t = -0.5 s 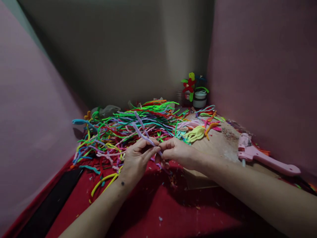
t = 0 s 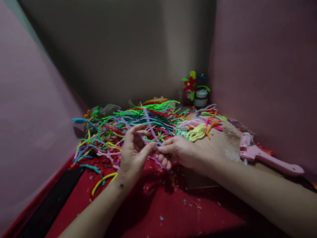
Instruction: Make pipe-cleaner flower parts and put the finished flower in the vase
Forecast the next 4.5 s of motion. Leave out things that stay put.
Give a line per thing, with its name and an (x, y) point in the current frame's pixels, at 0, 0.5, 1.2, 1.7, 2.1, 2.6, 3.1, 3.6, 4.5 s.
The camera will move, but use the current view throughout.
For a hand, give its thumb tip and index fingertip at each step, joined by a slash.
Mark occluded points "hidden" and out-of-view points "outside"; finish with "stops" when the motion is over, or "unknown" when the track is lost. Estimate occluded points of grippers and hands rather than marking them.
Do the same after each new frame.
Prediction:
lavender pipe cleaner: (156, 139) (151, 141) (149, 141) (151, 141) (152, 143) (152, 143) (155, 143) (152, 146) (154, 145)
left hand: (156, 142)/(145, 129) (160, 147)/(161, 146) (158, 146)/(159, 145) (156, 142)/(154, 144) (156, 142)/(154, 143) (157, 143)/(153, 146) (156, 147)/(159, 146) (155, 152)/(155, 157) (157, 149)/(154, 156)

